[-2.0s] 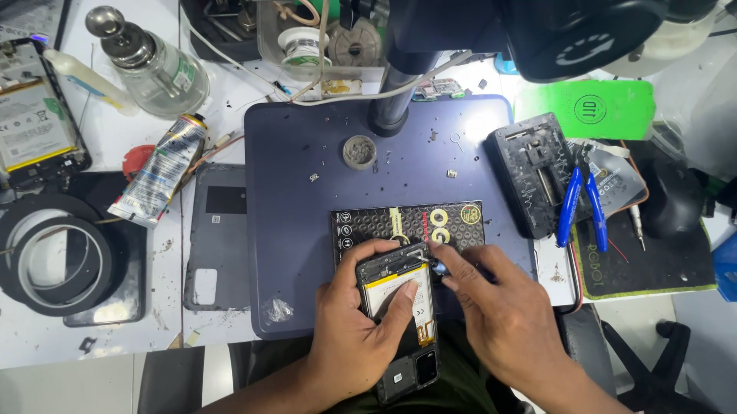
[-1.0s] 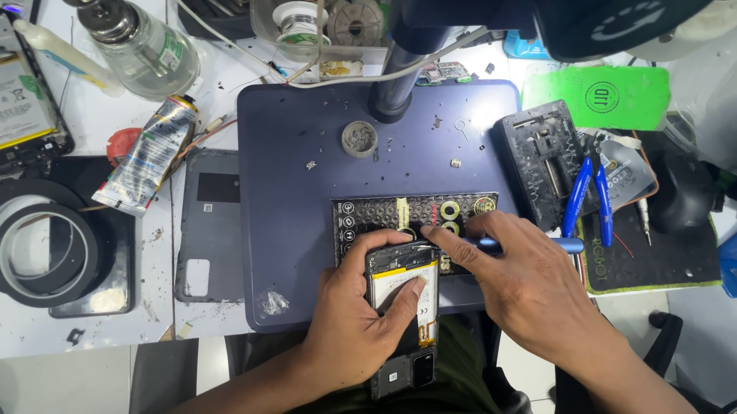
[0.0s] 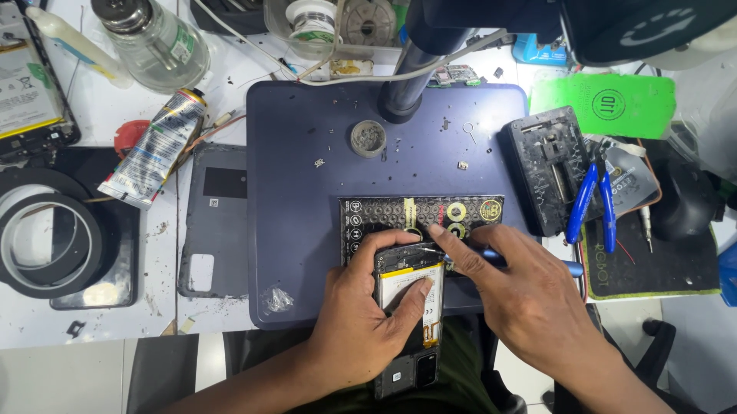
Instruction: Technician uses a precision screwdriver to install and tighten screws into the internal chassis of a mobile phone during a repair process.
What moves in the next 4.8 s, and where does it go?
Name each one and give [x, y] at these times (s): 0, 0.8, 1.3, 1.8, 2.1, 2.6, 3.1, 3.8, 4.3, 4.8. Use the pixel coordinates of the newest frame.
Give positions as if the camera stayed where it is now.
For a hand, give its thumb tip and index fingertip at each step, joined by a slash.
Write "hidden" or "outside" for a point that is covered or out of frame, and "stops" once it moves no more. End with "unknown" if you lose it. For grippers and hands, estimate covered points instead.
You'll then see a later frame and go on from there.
blue precision screwdriver: [497, 258] [474, 266] [469, 267] [471, 264] [471, 262] [476, 266] [478, 263] [481, 272] [481, 274] [494, 273]
left hand: [429, 282]/[417, 244] [425, 282]/[410, 240] [426, 287]/[410, 240] [425, 289]/[414, 228] [429, 291]/[414, 237] [435, 297]/[425, 256] [435, 295]/[427, 261] [434, 294]/[416, 288] stops
right hand: [486, 262]/[436, 230] [460, 269]/[414, 233] [451, 269]/[405, 238] [461, 264]/[404, 249] [459, 263]/[407, 245] [455, 275]/[422, 248] [457, 275]/[424, 249] [463, 285]/[439, 243] stops

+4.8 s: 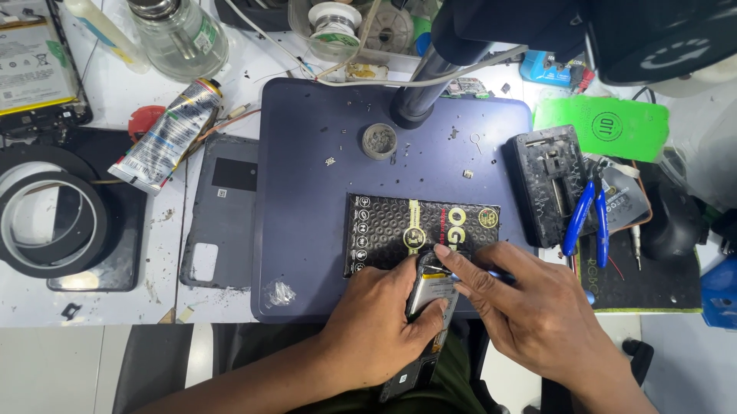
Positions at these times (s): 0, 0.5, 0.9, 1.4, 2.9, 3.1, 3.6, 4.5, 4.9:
opened black smartphone with exposed battery: [424, 325] [405, 246] [383, 222] [381, 235] stops
blue precision screwdriver: [501, 277] [580, 236] [533, 246] [543, 253] [530, 253] [535, 254] [533, 257] [551, 262] [557, 257]
left hand: [441, 301]/[420, 288] [398, 253]/[404, 228] [406, 238]/[423, 228] [406, 242]/[439, 226] [417, 239]/[461, 211] [420, 240]/[456, 213] [420, 241]/[459, 212] [424, 238]/[447, 204] [419, 239]/[450, 202]
right hand: [471, 286]/[444, 249] [571, 242]/[560, 216] [524, 254]/[514, 219] [503, 242]/[504, 221] [497, 245]/[486, 206] [504, 249]/[492, 210] [489, 247]/[482, 207] [484, 248]/[482, 206] [478, 249]/[477, 211]

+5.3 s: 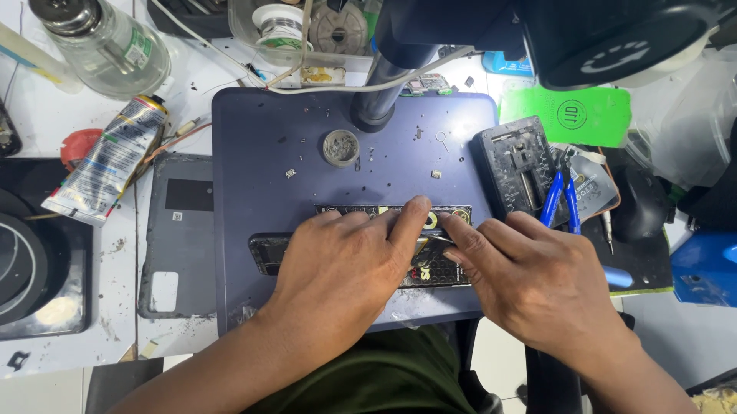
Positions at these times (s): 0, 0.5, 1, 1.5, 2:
opened black smartphone with exposed battery: [348, 252] [348, 253] [349, 251] [391, 259] [391, 259]
blue precision screwdriver: [525, 258] [523, 257] [541, 234] [447, 297] hidden
left hand: [384, 246]/[410, 210] [380, 244]/[413, 204] [419, 263]/[411, 215] [483, 251]/[485, 235] [429, 287]/[410, 311]
right hand: [449, 255]/[444, 217] [439, 254]/[438, 208] [534, 242]/[512, 193] [445, 276]/[507, 250] [451, 300]/[446, 254]

